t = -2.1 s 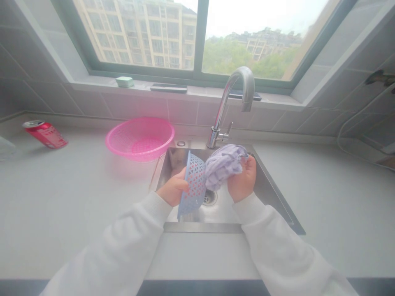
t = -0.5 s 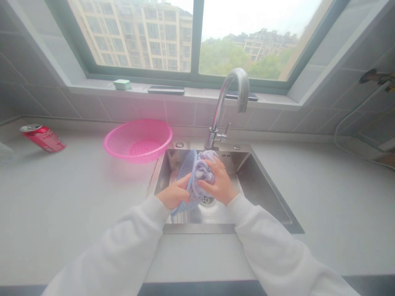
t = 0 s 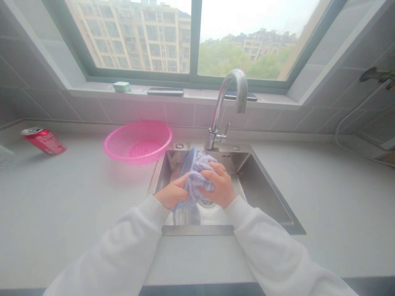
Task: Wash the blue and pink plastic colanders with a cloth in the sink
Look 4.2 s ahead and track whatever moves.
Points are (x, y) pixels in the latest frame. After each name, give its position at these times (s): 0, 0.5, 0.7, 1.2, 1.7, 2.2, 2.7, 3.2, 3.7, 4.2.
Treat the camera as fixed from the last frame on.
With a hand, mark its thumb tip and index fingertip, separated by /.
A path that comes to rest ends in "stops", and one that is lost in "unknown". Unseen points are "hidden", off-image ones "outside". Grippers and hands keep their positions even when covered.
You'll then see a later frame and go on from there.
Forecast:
blue plastic colander: (188, 174) (186, 173) (190, 180) (193, 190) (194, 190) (186, 182) (186, 180) (190, 180) (191, 180) (194, 186)
lavender cloth: (201, 173) (196, 173) (208, 173) (215, 172) (215, 171) (199, 178) (197, 177) (208, 174) (211, 174) (220, 170)
left hand: (188, 201)/(204, 174) (192, 197)/(201, 168) (189, 203)/(205, 175) (193, 194)/(203, 173) (190, 188)/(198, 171) (190, 198)/(203, 168) (191, 197)/(204, 166) (191, 203)/(208, 173) (190, 205)/(207, 174) (190, 186)/(197, 167)
right hand: (199, 183)/(199, 174) (191, 197)/(189, 193) (206, 177)/(204, 169) (215, 167)/(216, 162) (217, 165)/(218, 162) (198, 188)/(195, 181) (195, 196)/(193, 190) (208, 178)/(206, 170) (211, 173)/(210, 165) (223, 161)/(224, 161)

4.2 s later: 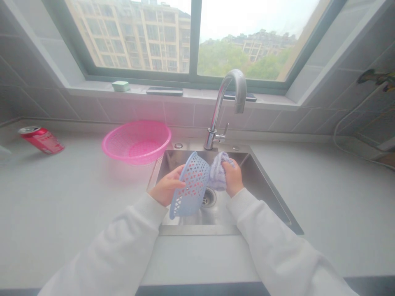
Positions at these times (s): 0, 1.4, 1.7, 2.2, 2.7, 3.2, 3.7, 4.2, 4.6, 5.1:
blue plastic colander: (192, 186) (192, 181) (187, 175) (187, 174) (199, 172) (195, 184) (184, 177) (185, 178) (189, 179) (196, 188)
lavender cloth: (218, 170) (214, 173) (200, 179) (196, 177) (225, 169) (222, 170) (198, 182) (203, 177) (211, 175) (218, 172)
left hand: (189, 186)/(196, 167) (193, 191)/(200, 168) (195, 200)/(205, 174) (197, 193)/(204, 170) (186, 195)/(195, 166) (191, 187)/(198, 167) (198, 199)/(207, 172) (194, 202)/(207, 174) (193, 204)/(207, 174) (192, 178)/(198, 171)
right hand: (222, 161)/(222, 161) (213, 173)/(212, 166) (197, 185)/(195, 178) (193, 194)/(191, 189) (227, 160)/(228, 159) (225, 161)/(226, 159) (196, 198)/(193, 191) (200, 188)/(198, 181) (211, 172)/(210, 166) (220, 160)/(221, 160)

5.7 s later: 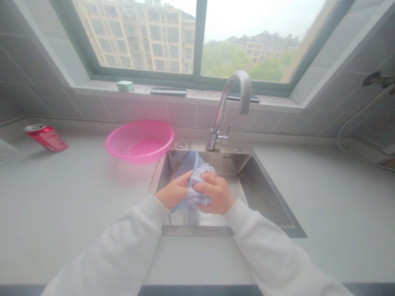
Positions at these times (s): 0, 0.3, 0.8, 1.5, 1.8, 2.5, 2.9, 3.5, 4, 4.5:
blue plastic colander: (186, 174) (193, 178) (191, 175) (190, 177) (197, 178) (196, 183) (195, 182) (187, 174) stops
lavender cloth: (200, 183) (217, 176) (208, 178) (203, 181) (218, 175) (218, 177) (218, 177) (203, 181) (205, 178) (206, 180)
left hand: (201, 195)/(208, 173) (200, 204)/(214, 180) (197, 201)/(210, 176) (200, 199)/(209, 177) (196, 200)/(206, 172) (192, 183)/(199, 166) (194, 188)/(200, 168) (201, 198)/(208, 173) (199, 202)/(210, 174) (197, 202)/(211, 177)
right hand: (198, 196)/(195, 189) (216, 173)/(214, 166) (207, 181)/(206, 174) (199, 194)/(199, 187) (216, 168)/(215, 165) (218, 167)/(218, 167) (219, 167)/(219, 167) (196, 196)/(196, 191) (203, 184)/(202, 176) (204, 186)/(203, 178)

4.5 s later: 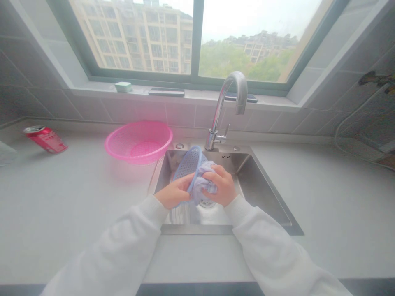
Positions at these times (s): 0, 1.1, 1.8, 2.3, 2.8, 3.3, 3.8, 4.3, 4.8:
blue plastic colander: (188, 173) (193, 185) (197, 185) (192, 181) (192, 182) (186, 176) (197, 178) (193, 176) (196, 182)
lavender cloth: (204, 180) (223, 172) (224, 172) (213, 177) (217, 174) (200, 185) (221, 174) stops
left hand: (195, 202)/(209, 176) (187, 187)/(200, 167) (193, 192)/(202, 167) (196, 194)/(201, 169) (193, 214)/(212, 182) (191, 207)/(210, 178) (190, 199)/(198, 165) (186, 189)/(196, 162) (192, 189)/(200, 168)
right hand: (203, 186)/(201, 178) (228, 161)/(229, 161) (228, 161)/(229, 160) (212, 174)/(212, 169) (215, 171)/(215, 166) (197, 193)/(196, 187) (224, 163)/(224, 163) (221, 164)/(221, 163) (220, 164)/(220, 163)

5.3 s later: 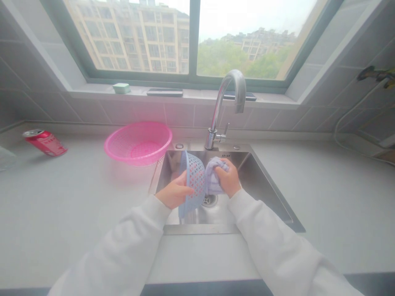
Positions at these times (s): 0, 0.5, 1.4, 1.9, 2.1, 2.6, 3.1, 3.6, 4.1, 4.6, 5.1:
blue plastic colander: (193, 183) (186, 174) (187, 176) (200, 180) (196, 183) (192, 187) (189, 188) (192, 187) (193, 185) (191, 184) (182, 179)
lavender cloth: (215, 175) (212, 177) (212, 182) (222, 172) (219, 173) (217, 174) (217, 173) (222, 170) (222, 171) (221, 171) (201, 185)
left hand: (197, 193)/(201, 168) (193, 207)/(209, 179) (192, 209)/(207, 180) (195, 200)/(201, 167) (194, 200)/(202, 170) (191, 171)/(197, 170) (186, 173)/(191, 176) (192, 175)/(195, 173) (193, 185)/(199, 167) (189, 187)/(196, 167) (193, 202)/(204, 173)
right hand: (216, 168)/(216, 164) (214, 172)/(213, 166) (211, 178)/(209, 173) (225, 163)/(224, 162) (223, 163)/(224, 162) (222, 163)/(222, 163) (223, 163)/(223, 163) (229, 161)/(229, 160) (228, 161)/(228, 161) (227, 161)/(228, 161) (200, 193)/(197, 185)

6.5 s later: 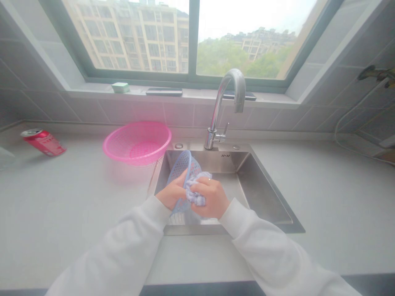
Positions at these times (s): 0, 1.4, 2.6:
blue plastic colander: (184, 177) (195, 180) (186, 178)
lavender cloth: (197, 187) (218, 175) (206, 180)
left hand: (195, 201)/(202, 168) (191, 182)/(197, 165) (198, 204)/(208, 172)
right hand: (193, 199)/(191, 193) (218, 164)/(219, 167) (204, 184)/(201, 177)

